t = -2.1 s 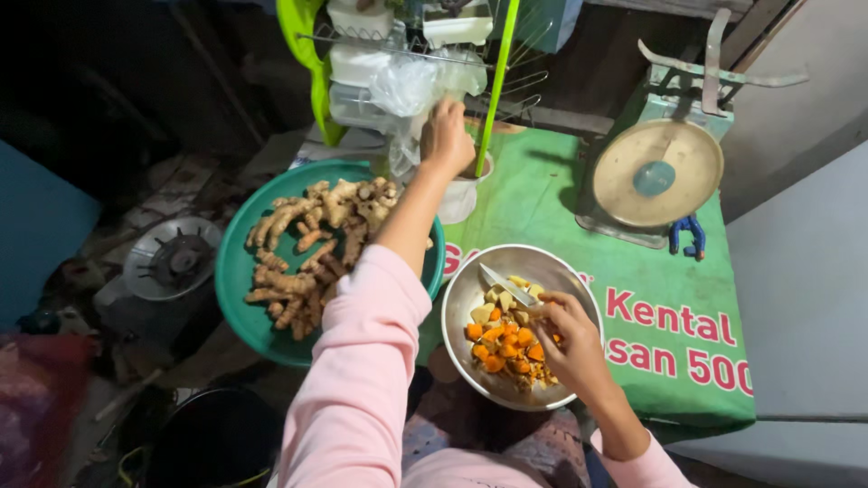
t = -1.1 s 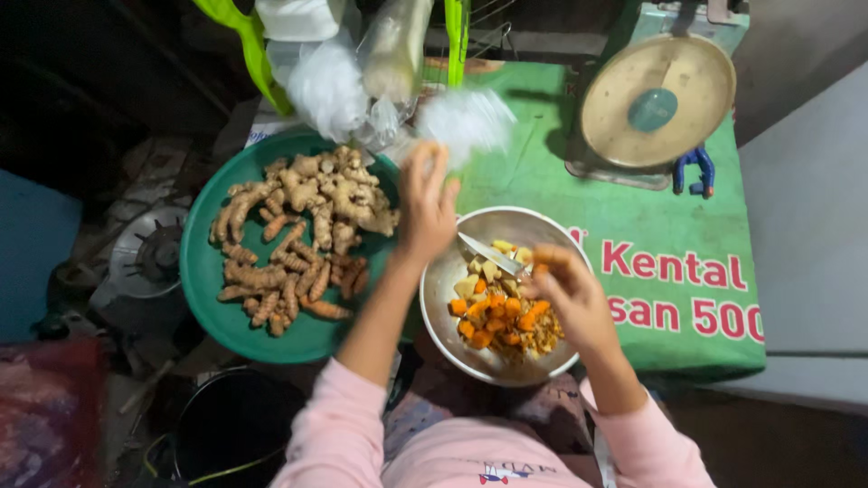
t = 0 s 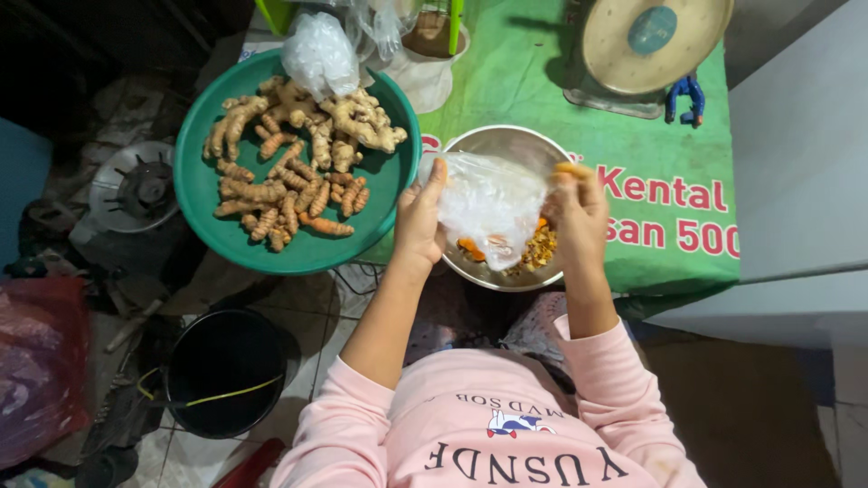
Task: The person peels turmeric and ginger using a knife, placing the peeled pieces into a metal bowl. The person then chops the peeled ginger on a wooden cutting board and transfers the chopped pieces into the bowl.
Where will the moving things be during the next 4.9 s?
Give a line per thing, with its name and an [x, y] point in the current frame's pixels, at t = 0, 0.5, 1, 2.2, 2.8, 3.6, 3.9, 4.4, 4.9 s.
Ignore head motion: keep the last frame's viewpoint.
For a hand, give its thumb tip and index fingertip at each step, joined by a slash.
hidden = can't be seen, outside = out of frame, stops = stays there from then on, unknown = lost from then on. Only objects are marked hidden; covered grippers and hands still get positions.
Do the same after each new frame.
clear plastic bag: [486, 206] [520, 202] [532, 168] [501, 212] [500, 202] [514, 219] [515, 211] [519, 211] [517, 203]
crumpled white plastic bag: [320, 57] [320, 57] [320, 57] [320, 57] [327, 53] [484, 95] stops
left hand: [439, 166]/[450, 163] [480, 195]/[474, 187] [522, 216]/[515, 182] [473, 165]/[490, 163] [390, 86]/[364, 64] [496, 158]/[484, 134] [490, 179]/[482, 173] [461, 213]/[467, 190] [461, 212]/[469, 181]
right hand: [562, 172]/[560, 165] [563, 175]/[549, 168] [559, 191]/[543, 182] [527, 180]/[522, 156] [537, 160]/[533, 145] [540, 181]/[535, 166] [556, 183]/[559, 166] [505, 246]/[528, 208] [515, 217]/[514, 175]

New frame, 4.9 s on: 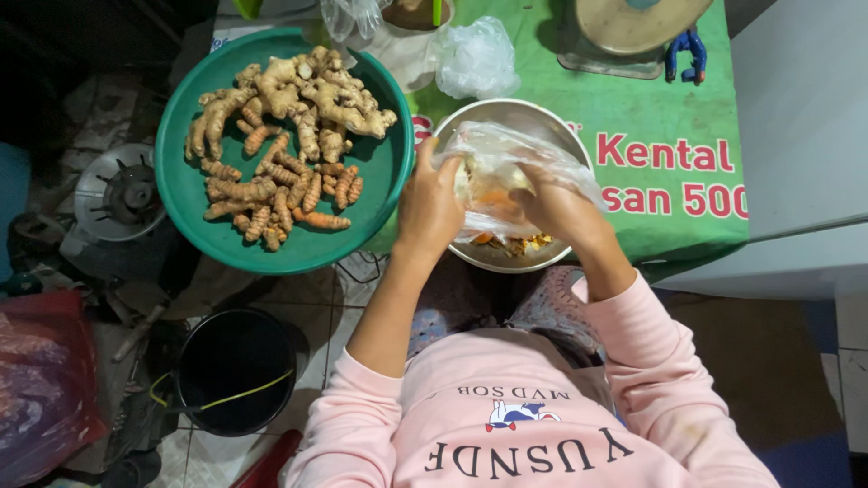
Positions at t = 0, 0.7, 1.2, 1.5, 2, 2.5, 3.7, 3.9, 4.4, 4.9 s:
clear plastic bag: [513, 176] [473, 135] [436, 121] [432, 127] [421, 120] [422, 113] [346, 100] [342, 97] [331, 162] [331, 162]
metal bowl: [510, 186] [510, 186] [510, 186] [510, 186] [510, 186] [510, 186] [500, 183] [499, 183] [579, 182] [600, 187]
small knife: [517, 168] [517, 168] [517, 168] [517, 168] [517, 168] [497, 161] [621, 182] stops
wooden cutting board: hidden hidden hidden hidden hidden hidden [427, 238] [427, 238] [460, 176] [463, 180]
left hand: [455, 189]/[461, 156] [407, 161]/[401, 127] [391, 167]/[371, 129] [391, 169]/[367, 132] [386, 166]/[359, 130] [386, 165]/[357, 129] [359, 162]/[340, 127] [380, 168]/[378, 139] [468, 239]/[450, 193] [450, 232]/[430, 181]
right hand: [512, 190]/[509, 146] [531, 200]/[496, 180] [516, 202]/[508, 185] [503, 221]/[504, 197] [484, 223]/[478, 195] [527, 190]/[523, 159] [568, 160]/[578, 142] [579, 172]/[577, 150] [664, 184]/[662, 163] [539, 165]/[529, 146]

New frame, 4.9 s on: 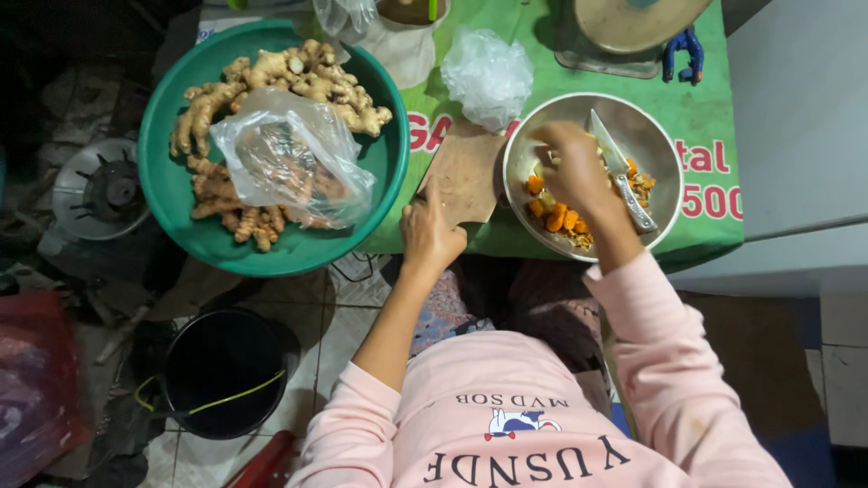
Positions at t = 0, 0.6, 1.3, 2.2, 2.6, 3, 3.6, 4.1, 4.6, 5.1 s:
metal bowl: [593, 176] [593, 176] [593, 176] [593, 176] [593, 176] [593, 176] [615, 178] stops
wooden cutting board: [464, 174] [518, 115] [606, 131] [637, 122] [640, 122] [571, 126] [491, 148] [488, 160] [466, 161] [466, 161]
left hand: [450, 227]/[429, 174] [473, 199]/[462, 127] [525, 197]/[538, 113] [531, 197]/[540, 111] [531, 200]/[538, 112] [497, 208]/[475, 128] [482, 219]/[453, 179] [471, 194]/[467, 182] [450, 164]/[443, 148] [456, 167]/[447, 150]
right hand: [543, 158]/[533, 138] [555, 120]/[566, 84] [579, 166]/[611, 124] [558, 200]/[561, 152] [556, 203]/[569, 151] [575, 169]/[597, 139] [563, 242]/[555, 219] [610, 179]/[612, 163] [567, 173]/[569, 150] [494, 124]/[484, 97]

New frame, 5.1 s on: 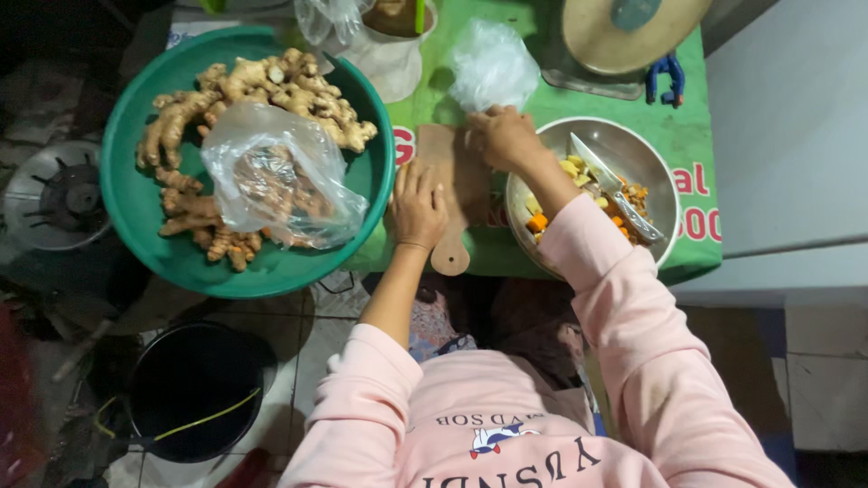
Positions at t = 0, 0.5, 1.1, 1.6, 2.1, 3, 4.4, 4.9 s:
peeled ginger pieces: hidden hidden [558, 185] [454, 163] [467, 158] stops
peeled ginger pieces: hidden hidden hidden hidden hidden [570, 182] [462, 181] [462, 181]
left hand: [438, 186]/[429, 168] [437, 188]/[421, 168] [437, 188]/[426, 174] [437, 186]/[427, 170] [443, 186]/[430, 173] [445, 187]/[434, 175] [446, 187]/[429, 172] [460, 188]/[431, 172]
right hand: [476, 144]/[467, 116] [575, 195]/[564, 183] [553, 197]/[554, 181] [459, 166]/[454, 150] [574, 141]/[567, 137] [567, 214]/[563, 171] [508, 175]/[500, 151] [585, 164]/[581, 154]

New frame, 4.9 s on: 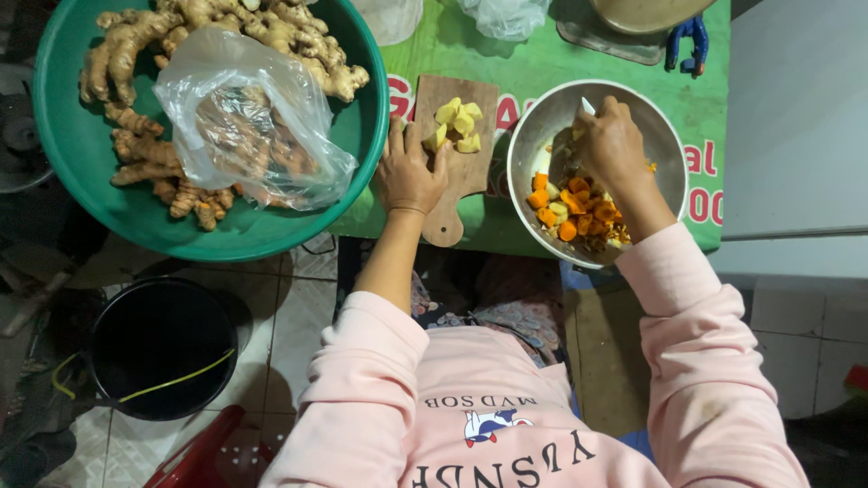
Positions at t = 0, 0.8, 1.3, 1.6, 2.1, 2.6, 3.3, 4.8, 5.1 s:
peeled ginger pieces: hidden hidden [580, 168] [595, 146] [457, 142] [457, 163] stops
peeled ginger chunk: hidden hidden hidden hidden hidden hidden hidden [463, 83] [437, 83]
left hand: [447, 145]/[416, 124] [446, 144]/[416, 124] [445, 142]/[416, 125] [433, 139]/[414, 123] [429, 138]/[413, 121] [432, 141]/[415, 123] [426, 147]/[414, 124] [423, 156]/[416, 126] [426, 156]/[415, 127]
right hand: [580, 128]/[577, 116] [604, 183]/[570, 165] [586, 179]/[569, 162] [587, 159]/[577, 143] [462, 153]/[446, 129] [459, 147]/[441, 125] [590, 152]/[581, 145] [460, 86]/[475, 71] [435, 97]/[445, 84]

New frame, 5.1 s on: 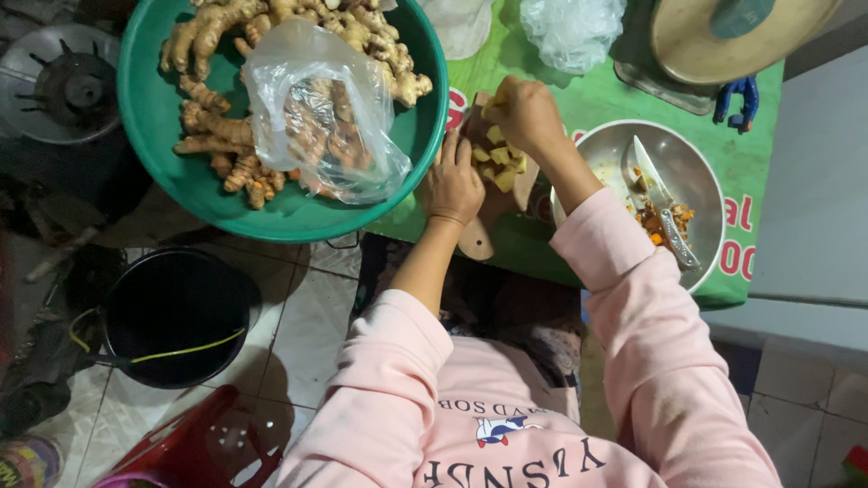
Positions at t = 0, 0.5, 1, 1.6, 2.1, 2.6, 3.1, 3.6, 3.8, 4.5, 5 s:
small knife: [663, 203] [668, 201] [672, 200] [694, 155] [685, 168] stops
peeled ginger chunk: hidden hidden hidden [648, 187] [639, 179] [540, 177] [517, 182] stops
peeled ginger chunk: hidden hidden hidden hidden hidden hidden hidden hidden [593, 237] [564, 145] [529, 120]
right hand: [490, 114]/[502, 103] [569, 135]/[564, 122] [663, 222]/[670, 187] [666, 199]/[673, 175] [644, 189]/[646, 181] [550, 179]/[545, 174] [523, 172]/[524, 164] [617, 220]/[614, 209] [595, 237]/[593, 214] [559, 147]/[569, 137] [537, 120]/[535, 112]

